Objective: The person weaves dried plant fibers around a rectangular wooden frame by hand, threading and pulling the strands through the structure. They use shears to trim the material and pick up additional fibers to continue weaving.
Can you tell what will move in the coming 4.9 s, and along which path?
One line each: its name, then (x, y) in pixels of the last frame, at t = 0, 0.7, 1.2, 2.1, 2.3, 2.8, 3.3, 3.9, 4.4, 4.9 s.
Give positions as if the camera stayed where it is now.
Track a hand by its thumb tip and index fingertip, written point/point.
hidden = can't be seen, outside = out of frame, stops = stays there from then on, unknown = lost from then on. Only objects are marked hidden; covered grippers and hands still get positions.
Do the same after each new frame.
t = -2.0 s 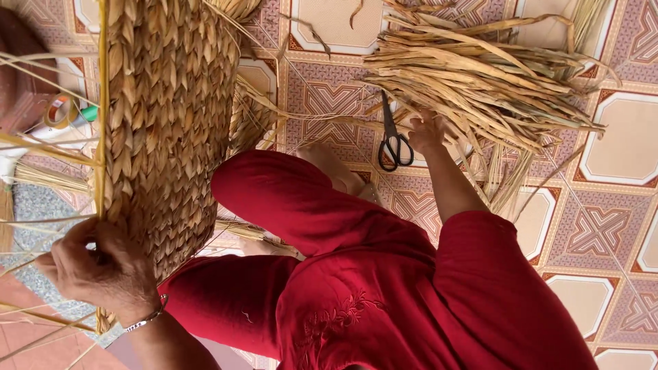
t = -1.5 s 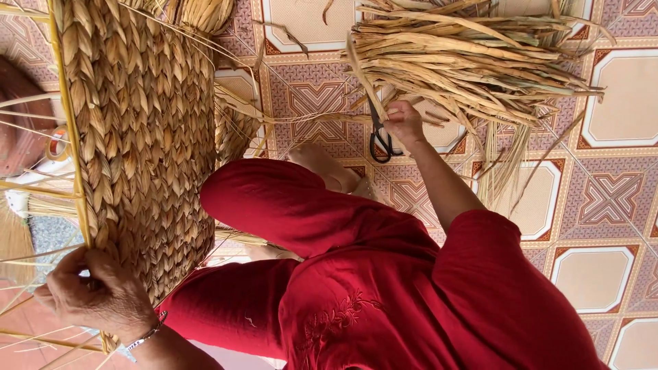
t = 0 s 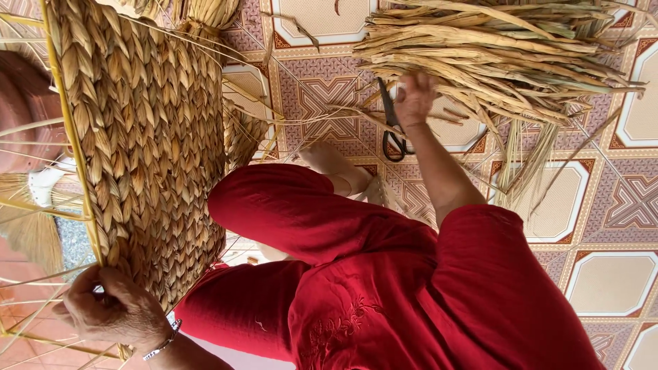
woven basket with yellow rectangular frame: (129, 159) (123, 159) (144, 169) (144, 190) stops
long flat dried fiber strand: hidden (378, 98) (366, 98) (217, 226) (219, 229) (225, 224) (220, 239) (201, 295) (217, 273) (223, 190)
thin dried fiber strip: hidden hidden hidden hidden hidden hidden (245, 92) (447, 6) hidden hidden
left hand: (102, 281)/(106, 274) (99, 286)/(105, 281) (114, 269)/(104, 271) (236, 235)/(233, 232) (239, 240)/(234, 240) (243, 234)/(238, 236) (194, 285)/(193, 286) (180, 337)/(178, 335) (200, 330)/(197, 328) (174, 313)/(170, 313)
right hand: (400, 92)/(396, 85) (400, 109)/(399, 109) (381, 116)/(378, 109) (236, 232)/(235, 227) (238, 238)/(236, 234) (242, 235)/(246, 231) (291, 85)/(285, 107) (418, 50)/(443, 6) (204, 243)/(188, 229) (194, 128)/(212, 157)

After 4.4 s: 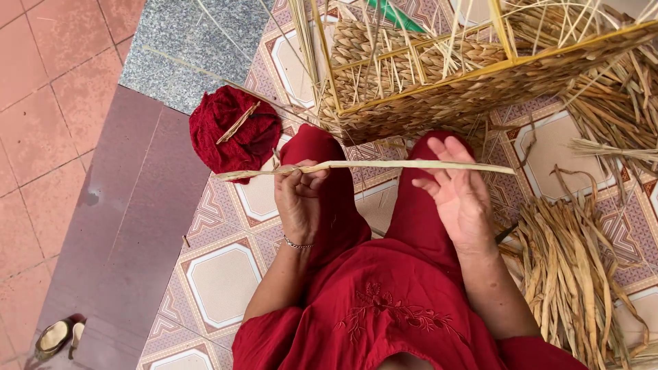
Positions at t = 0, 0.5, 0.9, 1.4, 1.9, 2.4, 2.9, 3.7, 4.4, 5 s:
woven basket with yellow rectangular frame: (463, 70) (463, 70) (475, 52) (482, 44) (484, 44) (483, 41) (437, 62) (467, 47) (474, 41) (464, 49)
long flat dried fiber strand: (365, 164) (526, 168) (393, 126) (378, 116) (378, 114) (373, 115) (390, 119) (370, 109) (365, 112) (380, 122)
left hand: (295, 172)/(294, 168) (336, 152)/(333, 147) (360, 111)/(364, 97) (366, 110)/(369, 97) (367, 99)/(371, 94) (368, 94)/(372, 92) (386, 101)/(381, 86) (348, 102)/(354, 92) (349, 99)/(355, 96) (355, 121)/(356, 108)
right hand: (467, 169)/(448, 140) (643, 152)/(614, 174) (392, 123)/(391, 123) (378, 109)/(381, 118) (375, 106)/(380, 115) (371, 105)/(376, 115) (376, 109)/(379, 118) (369, 107)/(360, 90) (367, 109)/(356, 95) (391, 128)/(392, 117)

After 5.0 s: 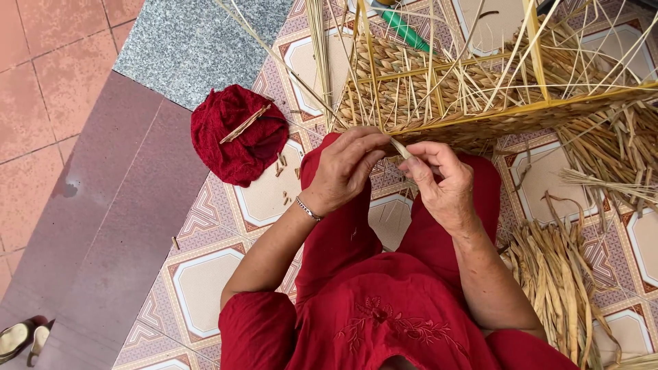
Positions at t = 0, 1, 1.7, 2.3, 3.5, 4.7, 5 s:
woven basket with yellow rectangular frame: (488, 92) (508, 97) (510, 96) (509, 95) (506, 96) (500, 97) (507, 95)
long flat dried fiber strand: (403, 152) (454, 247) (373, 188) (319, 170) (354, 164) (376, 151) (399, 161)
left hand: (379, 149)/(383, 137) (383, 154)/(400, 125) (388, 152)/(396, 124) (396, 139)/(396, 126) (390, 138)/(389, 132) (378, 142)/(382, 106) (382, 141)/(386, 128)
right hand: (412, 159)/(413, 148) (466, 222)/(457, 232) (397, 155)/(404, 149) (401, 146)/(407, 139) (400, 146)/(407, 143) (403, 182)/(409, 183) (406, 195)/(413, 189)

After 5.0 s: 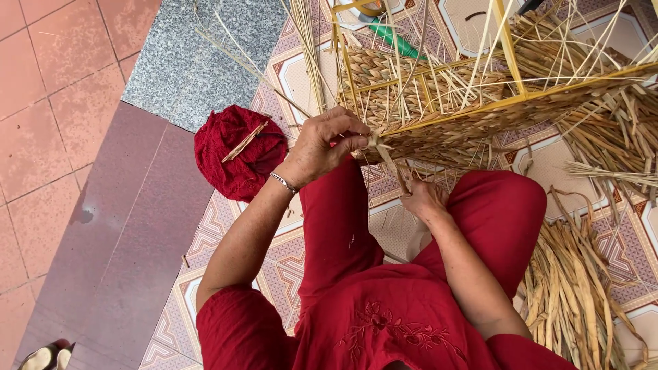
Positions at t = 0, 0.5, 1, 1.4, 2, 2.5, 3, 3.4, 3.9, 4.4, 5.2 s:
long flat dried fiber strand: (391, 164) (382, 174) (427, 183) (507, 184) (377, 196) (331, 118) (372, 112) (367, 109) (392, 113) (366, 115) (402, 169)
left hand: (364, 146)/(367, 134) (371, 156)/(375, 128) (365, 151)/(372, 132) (366, 152)/(375, 137) (368, 126)/(382, 106) (391, 128)/(391, 121) (383, 139)/(383, 124) (388, 144)/(389, 131) (390, 146)/(385, 125) (388, 125)/(386, 119) (368, 158)/(385, 142)
right hand: (405, 197)/(412, 191) (387, 176)/(385, 164) (447, 184)/(438, 180) (559, 210)/(520, 194) (399, 185)/(391, 193) (401, 153)/(401, 141) (405, 155)/(398, 142) (397, 156)/(401, 145) (397, 150)/(403, 142) (398, 153)/(407, 154) (411, 193)/(413, 168)

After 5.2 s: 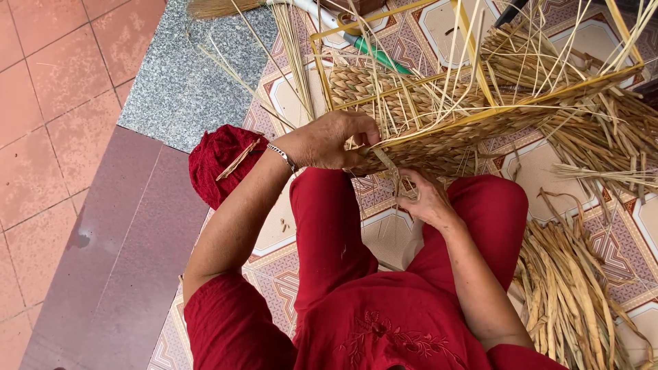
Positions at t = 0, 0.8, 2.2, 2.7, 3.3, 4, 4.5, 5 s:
long flat dried fiber strand: (396, 177) (395, 192) (359, 133) (377, 123) (372, 131) (369, 139) (375, 181) (378, 179)
left hand: (358, 166)/(374, 150) (371, 135)/(360, 141) (376, 136)/(376, 128) (371, 148)/(363, 139) (375, 153)/(371, 141) (366, 152)/(379, 133) (356, 182)/(379, 119) (367, 166)/(360, 129)
right hand: (406, 200)/(407, 175) (395, 200)/(398, 200) (388, 165)/(391, 157) (384, 162)/(389, 153) (383, 162)/(390, 155) (380, 167)/(385, 162) (381, 191)/(377, 169) (389, 212)/(387, 207)

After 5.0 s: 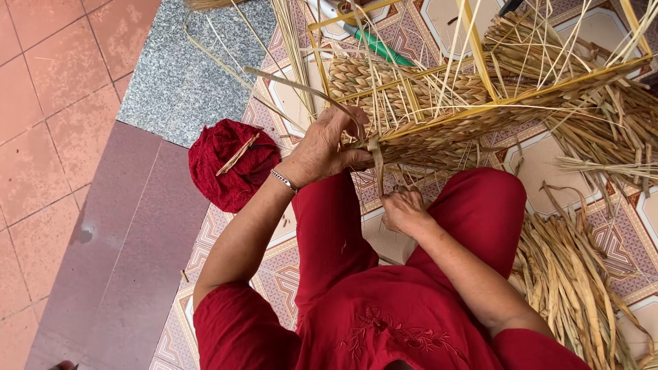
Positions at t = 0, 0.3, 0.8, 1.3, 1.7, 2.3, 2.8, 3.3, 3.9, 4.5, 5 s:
long flat dried fiber strand: (379, 175) (382, 178) (370, 183) (394, 183) (399, 185) (418, 193) (485, 203) (397, 180) (368, 145) (375, 147) (368, 144)
left hand: (369, 161)/(362, 124) (363, 159)/(371, 141) (368, 163)/(367, 146) (372, 154)/(366, 149) (362, 155)/(357, 156) (356, 156)/(362, 150) (351, 132)/(366, 129) (383, 156)/(388, 134) (372, 147)/(368, 129) (371, 146)/(372, 135) (367, 153)/(374, 143)
right hand: (390, 208)/(388, 202) (383, 222)/(392, 208) (360, 177)/(366, 178) (393, 187)/(393, 190) (404, 188)/(400, 184) (427, 195)/(426, 184) (523, 218)/(491, 205) (414, 158)/(392, 182) (389, 161)/(387, 152) (386, 159)/(392, 151) (382, 160)/(386, 157)

